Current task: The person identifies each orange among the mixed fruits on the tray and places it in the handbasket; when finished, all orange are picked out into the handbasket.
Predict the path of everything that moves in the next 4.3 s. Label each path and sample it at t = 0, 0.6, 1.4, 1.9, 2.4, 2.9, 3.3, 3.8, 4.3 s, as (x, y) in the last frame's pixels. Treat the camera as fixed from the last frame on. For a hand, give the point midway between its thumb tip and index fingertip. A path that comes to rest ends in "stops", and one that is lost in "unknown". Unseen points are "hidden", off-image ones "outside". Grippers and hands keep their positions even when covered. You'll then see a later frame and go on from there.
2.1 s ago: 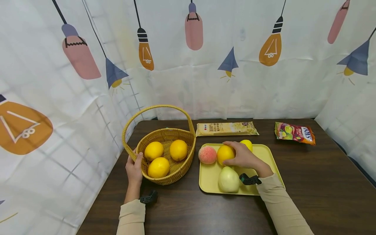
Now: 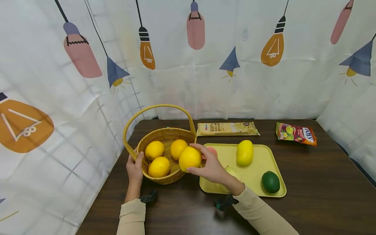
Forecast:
orange: (190, 159) (183, 158) (175, 153) (172, 154) (174, 158) (179, 158) stops
right hand: (182, 158) (175, 156) (165, 152) (162, 154) (163, 156) (169, 157) (180, 159) (206, 139) (224, 130)

